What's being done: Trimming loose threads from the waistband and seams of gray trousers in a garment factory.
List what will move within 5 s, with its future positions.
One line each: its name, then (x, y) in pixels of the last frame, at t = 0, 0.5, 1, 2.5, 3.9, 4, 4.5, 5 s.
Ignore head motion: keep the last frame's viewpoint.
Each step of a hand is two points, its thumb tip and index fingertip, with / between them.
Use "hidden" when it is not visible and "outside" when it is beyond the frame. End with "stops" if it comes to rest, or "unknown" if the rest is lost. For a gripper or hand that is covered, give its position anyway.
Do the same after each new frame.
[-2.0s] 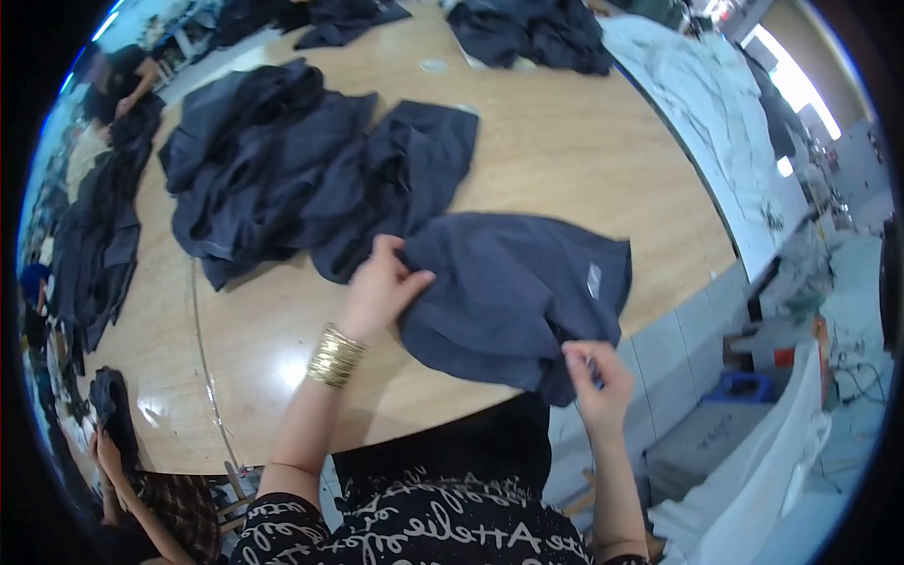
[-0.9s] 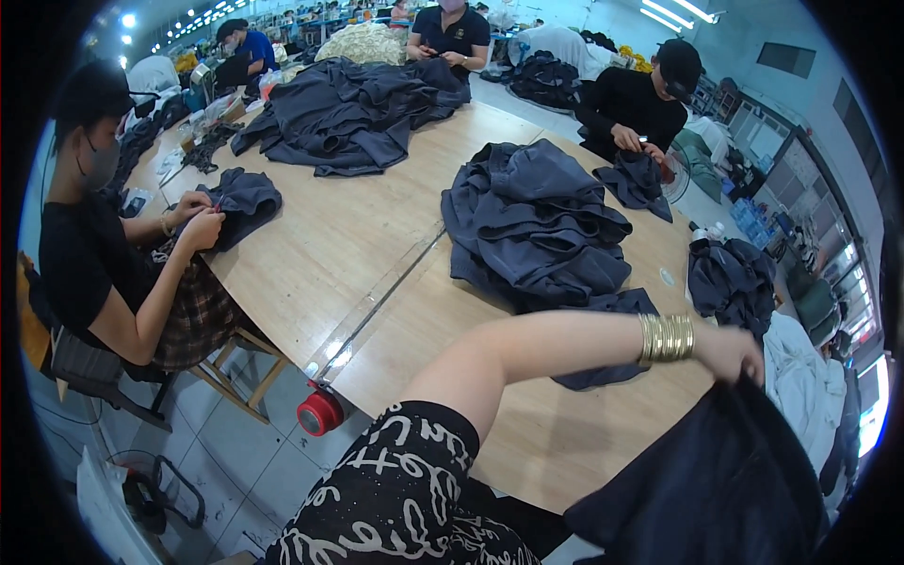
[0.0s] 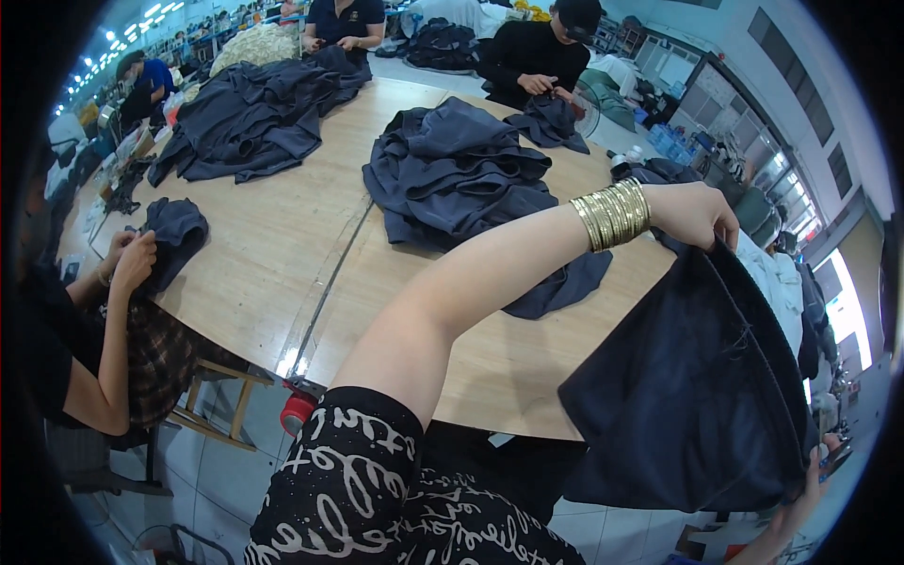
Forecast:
gray trousers with logo patch: (692, 395) (707, 385) (689, 387) (610, 317) (601, 329) stops
blue thread snips: (831, 459) (828, 460) (825, 460) (675, 418) (633, 410) (622, 403) (643, 408) (638, 416)
left hand: (712, 251)/(725, 253) (703, 251)/(719, 253) (698, 255)/(713, 258) (566, 343)/(567, 338) (600, 373)/(597, 379) (603, 375)/(600, 381) (600, 375)/(601, 376) (600, 371)/(609, 376)
right hand: (823, 453)/(829, 437) (814, 453)/(820, 441) (805, 454)/(811, 442) (667, 409)/(671, 401) (618, 393)/(631, 382) (612, 392)/(624, 378) (632, 396)/(629, 398) (632, 406)/(637, 401)

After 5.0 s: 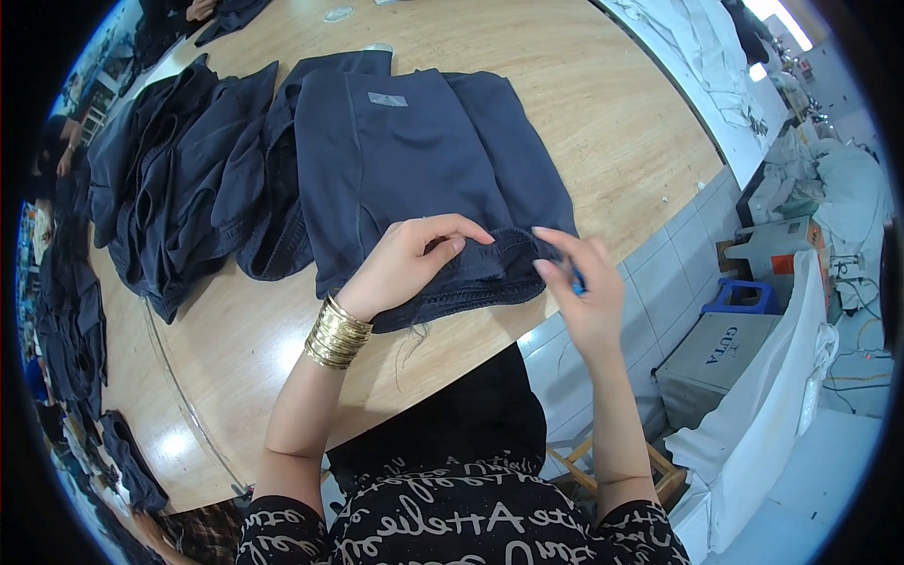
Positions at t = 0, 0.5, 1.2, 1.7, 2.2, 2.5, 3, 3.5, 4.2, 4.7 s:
gray trousers with logo patch: (427, 184) (432, 181) (436, 175) (441, 172) (441, 173) (439, 172) (440, 169) (431, 181) (425, 183) (427, 190)
blue thread snips: (571, 273) (636, 259) (527, 286) (510, 277) (503, 273) (505, 274) (504, 273) (571, 272) (491, 249) (497, 249)
left hand: (465, 243)/(484, 237) (456, 242)/(470, 234) (490, 229)/(478, 229) (484, 210)/(477, 220) (488, 212)/(480, 222) (488, 211)/(480, 221) (490, 213)/(483, 222) (440, 263)/(446, 241) (437, 243)/(435, 239) (428, 235)/(430, 232)
right hand: (551, 259)/(555, 249) (604, 246)/(601, 248) (508, 295)/(524, 275) (503, 285)/(519, 282) (495, 285)/(513, 277) (497, 285)/(515, 277) (499, 285)/(514, 276) (552, 274)/(558, 261) (492, 260)/(510, 250) (496, 258)/(517, 251)

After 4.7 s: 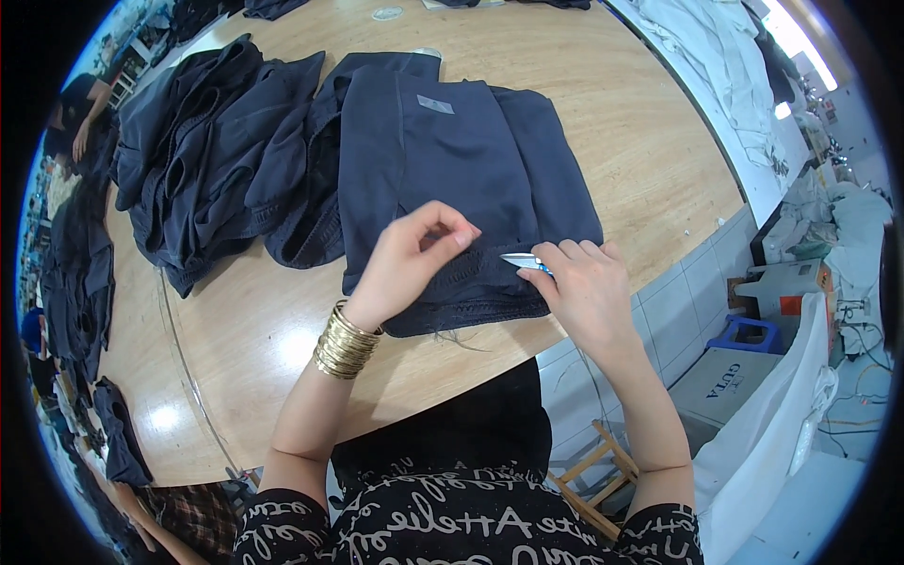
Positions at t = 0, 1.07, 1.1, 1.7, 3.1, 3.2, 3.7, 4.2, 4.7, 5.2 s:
gray trousers with logo patch: (463, 191) (463, 191) (463, 191) (463, 191) (463, 201) (469, 197) (466, 197) (466, 211) (470, 216) (470, 217)
blue thread snips: (528, 263) (629, 283) (626, 287) (494, 312) (486, 293) (500, 291) (551, 297) (513, 326) (516, 323) (525, 321)
left hand: (465, 242)/(467, 240) (501, 425)/(509, 416) (477, 400)/(487, 392) (364, 275)/(361, 265) (393, 305)/(396, 293) (384, 315)/(387, 309) (429, 300)/(452, 302) (439, 319)/(456, 310) (444, 326)/(460, 317) (447, 323)/(464, 319)
right hand: (526, 272)/(546, 267) (604, 282)/(621, 266) (599, 285)/(616, 268) (483, 311)/(484, 297) (468, 299)/(479, 294) (475, 295)/(483, 293) (516, 293)/(525, 280) (486, 342)/(514, 301) (495, 336)/(523, 309) (501, 346)/(523, 317)

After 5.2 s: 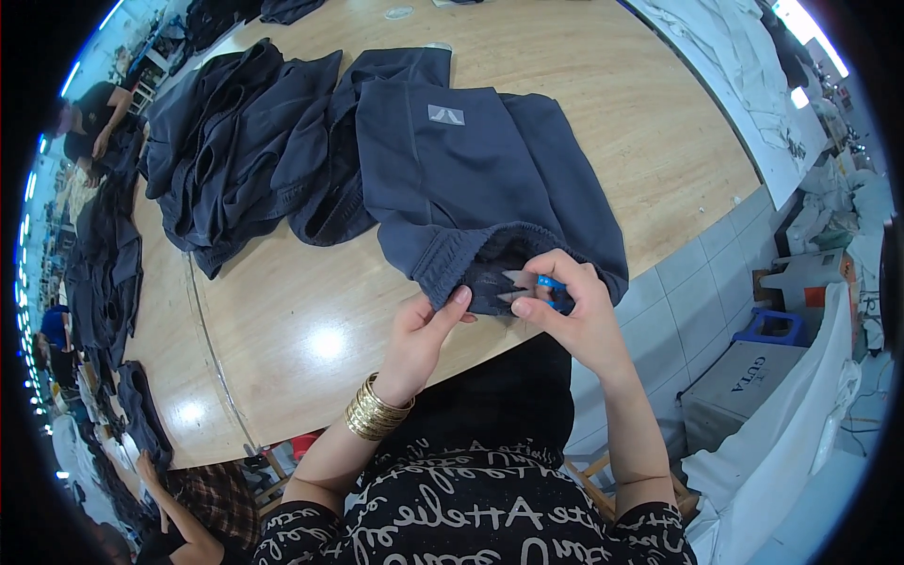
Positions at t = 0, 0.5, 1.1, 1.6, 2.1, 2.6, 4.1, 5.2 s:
blue thread snips: (533, 287) (525, 331) (586, 288) (505, 351) (497, 339) (538, 273) (493, 299) (489, 299)
left hand: (458, 293)/(476, 291) (458, 292)/(474, 291) (445, 289)/(461, 291) (454, 289)/(468, 287) (448, 286)/(470, 288) (452, 334)/(467, 339) (447, 267)/(447, 270) (448, 271)/(447, 276)
right hand: (509, 312)/(531, 284) (495, 321)/(500, 295) (542, 278)/(538, 269) (494, 350)/(489, 335) (501, 322)/(475, 289) (493, 278)/(494, 277) (485, 309)/(508, 297) (484, 313)/(500, 296)

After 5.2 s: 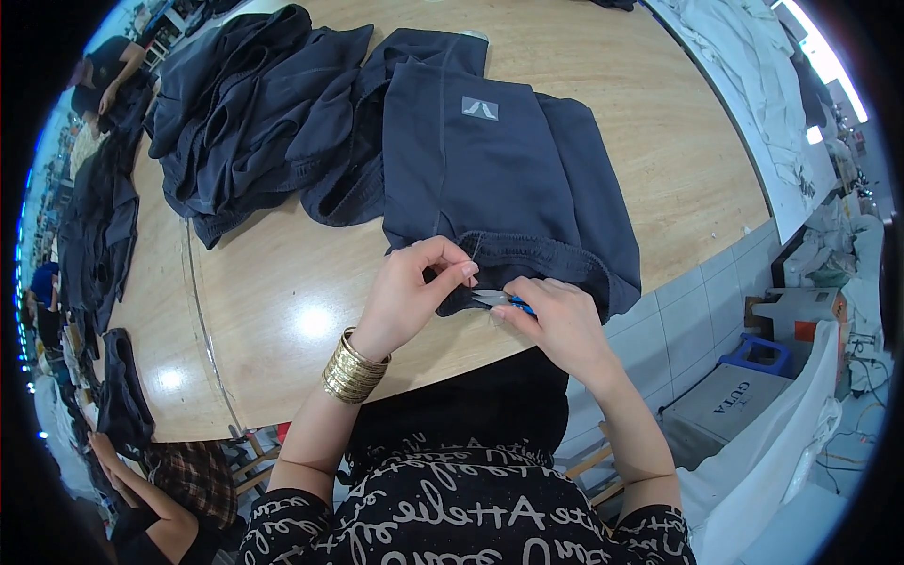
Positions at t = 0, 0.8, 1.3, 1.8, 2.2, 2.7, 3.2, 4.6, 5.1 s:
gray trousers with logo patch: (501, 188) (500, 192) (505, 197) (504, 196) (508, 197) (506, 196) (503, 196) (507, 205) (508, 204)
blue thread snips: (504, 299) (546, 273) (500, 340) (595, 324) (523, 322) (522, 346) (561, 378) (555, 327) (540, 334)
left hand: (467, 267)/(465, 271) (533, 440)/(531, 420) (463, 311)/(500, 333) (469, 309)/(505, 330) (474, 316)/(501, 339) (469, 315)/(500, 328) (471, 312)/(505, 327) (477, 346)/(485, 338) (481, 319)/(480, 315)
right hand: (498, 313)/(515, 297) (532, 284)/(547, 277) (491, 341)/(490, 313) (555, 334)/(555, 325) (498, 319)/(505, 305) (521, 337)/(515, 313) (527, 394)/(529, 380) (530, 323)/(536, 317) (531, 337)/(542, 320)

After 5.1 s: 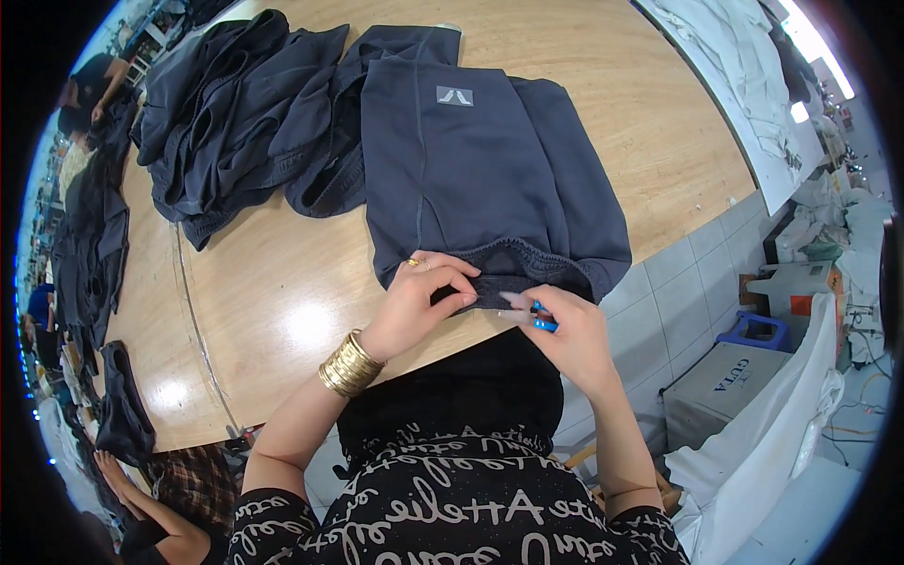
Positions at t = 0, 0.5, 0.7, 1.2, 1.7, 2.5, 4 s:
blue thread snips: (528, 311) (512, 305) (508, 301) (505, 305) (540, 304) (521, 278) (497, 291)
left hand: (468, 300)/(467, 296) (470, 286)/(468, 282) (470, 284)/(467, 280) (469, 281)/(467, 278) (466, 329)/(471, 320) (459, 307)/(467, 294) (461, 322)/(461, 281)
right hand: (519, 315)/(529, 298) (499, 310)/(524, 306) (494, 308)/(519, 303) (492, 308)/(516, 306) (510, 308)/(521, 299) (490, 298)/(498, 305) (501, 300)/(502, 282)

